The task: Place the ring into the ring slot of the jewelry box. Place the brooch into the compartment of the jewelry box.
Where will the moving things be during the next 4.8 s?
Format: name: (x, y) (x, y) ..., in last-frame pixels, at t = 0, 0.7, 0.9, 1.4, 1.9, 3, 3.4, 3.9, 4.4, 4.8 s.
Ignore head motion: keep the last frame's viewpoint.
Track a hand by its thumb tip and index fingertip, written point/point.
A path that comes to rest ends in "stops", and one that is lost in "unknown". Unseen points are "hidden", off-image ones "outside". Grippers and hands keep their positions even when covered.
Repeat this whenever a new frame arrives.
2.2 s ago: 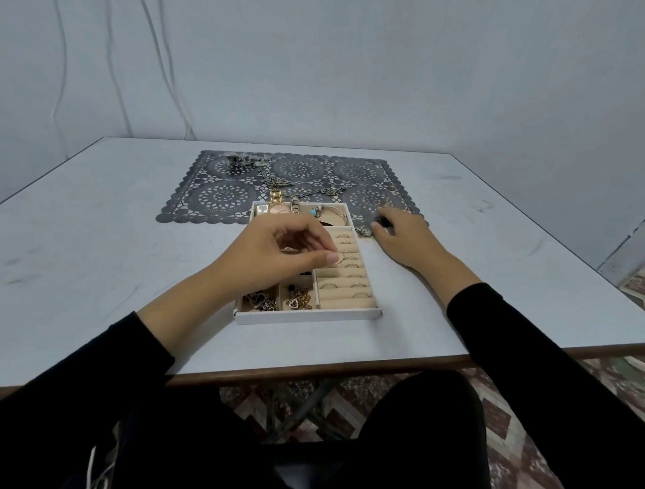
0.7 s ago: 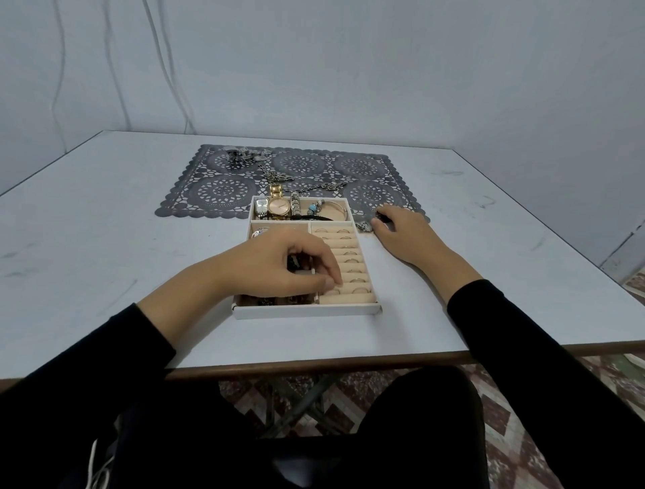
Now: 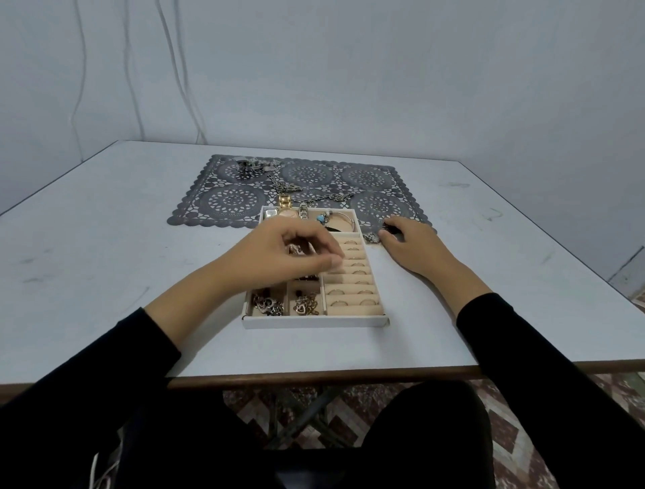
left hand: (339, 260)/(340, 254) (260, 191)/(253, 181) (263, 186)/(251, 169) (271, 178)/(262, 163) (267, 179)/(268, 164) (262, 170)/(263, 167) (258, 159)/(262, 159) (266, 165)/(268, 162) (269, 170)/(272, 168) (265, 167)/(266, 167)
right hand: (383, 227)/(386, 230) (354, 190)/(351, 181) (333, 187)/(332, 179) (307, 176)/(303, 169) (290, 170)/(273, 165) (297, 173)/(285, 172) (298, 173)/(284, 171) (298, 173)/(284, 171) (287, 173)/(282, 168) (288, 173)/(283, 169)

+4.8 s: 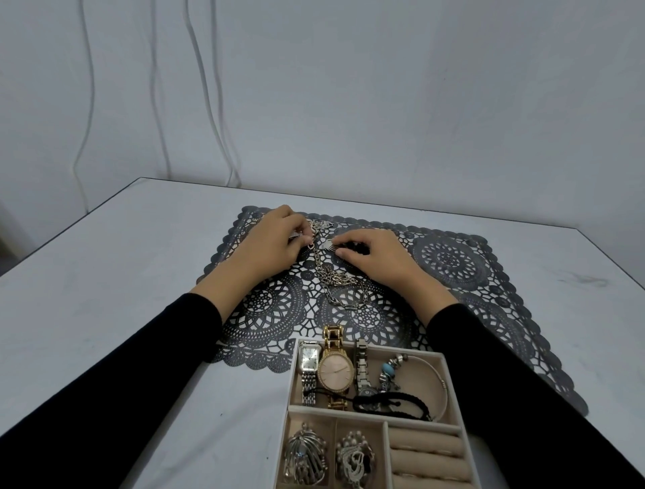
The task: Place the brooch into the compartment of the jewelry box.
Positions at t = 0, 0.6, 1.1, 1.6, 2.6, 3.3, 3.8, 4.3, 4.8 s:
silver fan-shaped brooch: (328, 245) (328, 245) (335, 232) (347, 230) (384, 287) (364, 466) outside outside outside
small dark-centered brooch: (305, 237) (303, 218) (299, 201) (306, 197) (319, 269) (312, 389) (319, 415) (336, 404) (333, 409)
left hand: (308, 237)/(309, 238) (303, 213)/(305, 216) (294, 195)/(296, 196) (300, 193)/(302, 192) (309, 262)/(312, 259) (298, 389)/(298, 392) (306, 407)/(306, 413) (318, 391)/(322, 403) (312, 400)/(315, 410)
right hand: (338, 250)/(332, 241) (336, 249)/(330, 244) (344, 234)/(335, 228) (359, 227)/(348, 224) (404, 295)/(399, 277) (395, 485)/(381, 456) outside outside outside

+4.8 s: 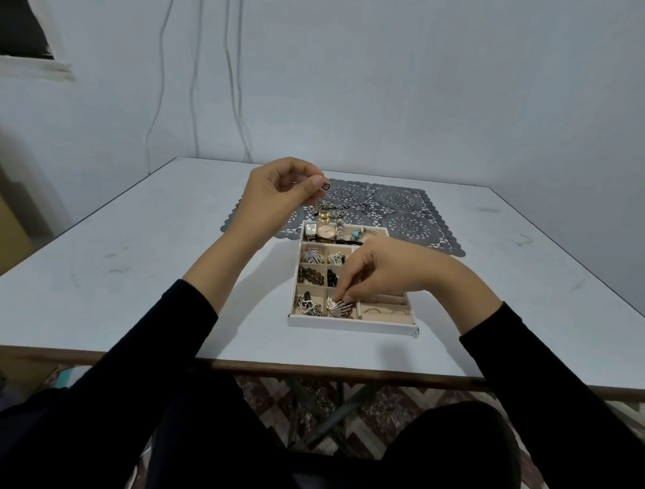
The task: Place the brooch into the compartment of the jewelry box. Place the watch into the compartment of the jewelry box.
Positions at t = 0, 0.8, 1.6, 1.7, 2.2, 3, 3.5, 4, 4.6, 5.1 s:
small dark-centered brooch: (326, 187) (328, 193) (332, 227) (330, 233) (319, 279) (310, 304) (309, 307) (309, 307) hidden hidden
left hand: (318, 184)/(320, 180) (320, 189)/(322, 185) (323, 221)/(326, 216) (321, 228)/(325, 224) (315, 274)/(316, 270) (312, 296)/(322, 289) (313, 243)/(317, 231) (299, 213)/(302, 202) (322, 205)/(325, 194) (310, 182)/(314, 176)
right hand: (343, 297)/(330, 295) (398, 224)/(392, 218) (404, 251)/(405, 248) (404, 251)/(405, 247) (404, 250)/(405, 247) (404, 250)/(405, 244) (406, 242)/(407, 243) (390, 223)/(388, 218) (364, 207)/(359, 197) (351, 190)/(346, 183)

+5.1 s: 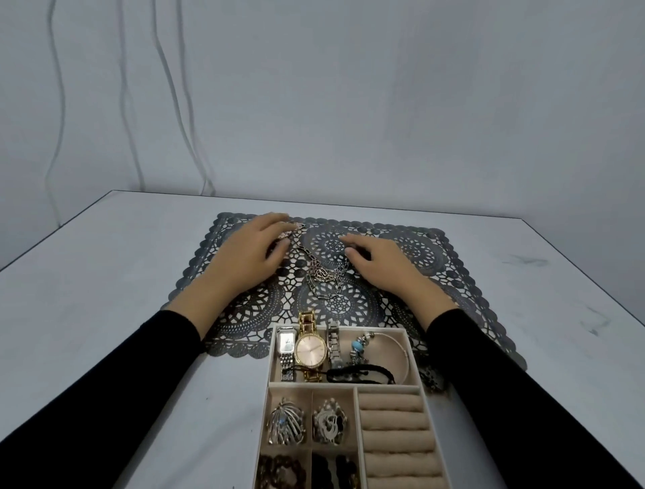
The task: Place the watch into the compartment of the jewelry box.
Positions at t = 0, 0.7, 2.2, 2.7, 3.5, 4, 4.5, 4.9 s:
dangling silver brooch: hidden hidden (311, 230) (310, 231) (311, 232) (313, 235) (314, 234) (330, 227)
left hand: (287, 240)/(294, 227) (271, 245)/(280, 225) (286, 245)/(287, 230) (287, 233)/(288, 229) (292, 251)/(299, 221) (286, 228)/(294, 211) stops
right hand: (348, 248)/(340, 234) (316, 231)/(297, 223) (325, 235)/(314, 231) (324, 236)/(314, 233) (323, 237)/(316, 233) (325, 238)/(317, 237) (327, 237)/(318, 235) (334, 225)/(330, 218)

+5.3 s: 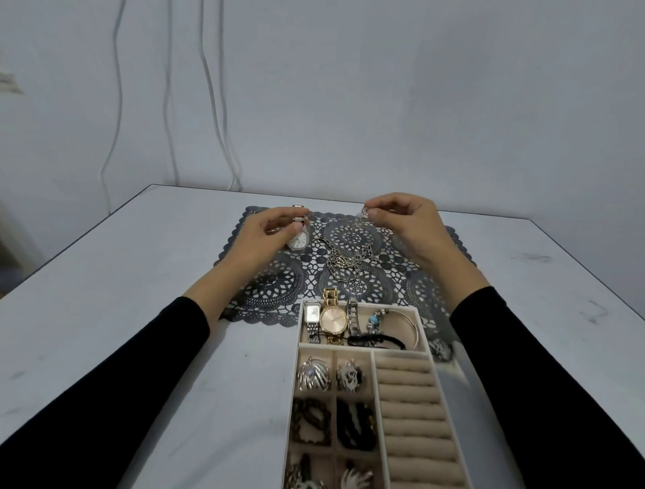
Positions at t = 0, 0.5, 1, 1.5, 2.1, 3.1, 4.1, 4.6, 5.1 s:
dangling silver brooch: (365, 219) (379, 252) (371, 334) (366, 456) outside outside stops
silver watch with round white face: (297, 239) (288, 268) (285, 297) (294, 311) (295, 315) (298, 318) (318, 308) (364, 309) (375, 317)
left hand: (301, 225)/(308, 211) (291, 256)/(298, 238) (285, 296)/(295, 274) (293, 311)/(304, 289) (297, 315)/(306, 290) (300, 318)/(307, 297) (320, 306)/(329, 281) (377, 303)/(386, 280) (391, 302)/(401, 290)
right hand: (368, 218)/(367, 206) (386, 250)/(384, 236) (388, 339)/(380, 322) (382, 447)/(369, 441) (374, 488)/(355, 478) (362, 488)/(343, 488) (447, 328)/(449, 300) (443, 330)/(447, 335) (445, 330)/(443, 310)

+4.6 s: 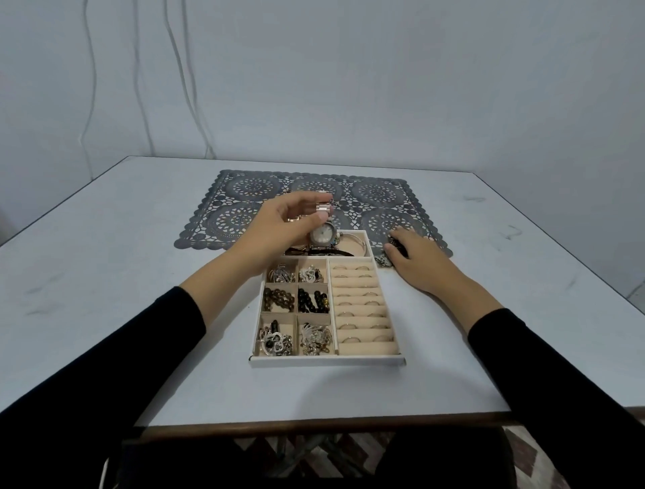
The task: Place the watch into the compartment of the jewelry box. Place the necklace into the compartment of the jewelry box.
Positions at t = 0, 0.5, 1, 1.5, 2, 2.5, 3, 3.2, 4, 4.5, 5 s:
silver watch with round white face: (322, 233) (334, 240) (337, 239) (340, 237) (338, 246) stops
left hand: (326, 214)/(332, 197) (339, 217)/(347, 208) (341, 226)/(349, 212) (342, 226)/(349, 206) (343, 235)/(351, 218) (350, 236)/(361, 221) (349, 236)/(358, 221) (348, 239)/(358, 223) (275, 192)/(281, 185) (283, 207)/(280, 193) (290, 197)/(294, 183)
right hand: (387, 246)/(391, 251) (388, 245)/(389, 234) (387, 246)/(389, 228) (387, 246)/(389, 230) (387, 246)/(389, 230) (387, 246)/(389, 230) (387, 245)/(390, 229) (387, 245)/(390, 228) (393, 226)/(391, 224) (362, 211)/(363, 199) (340, 200)/(328, 189)

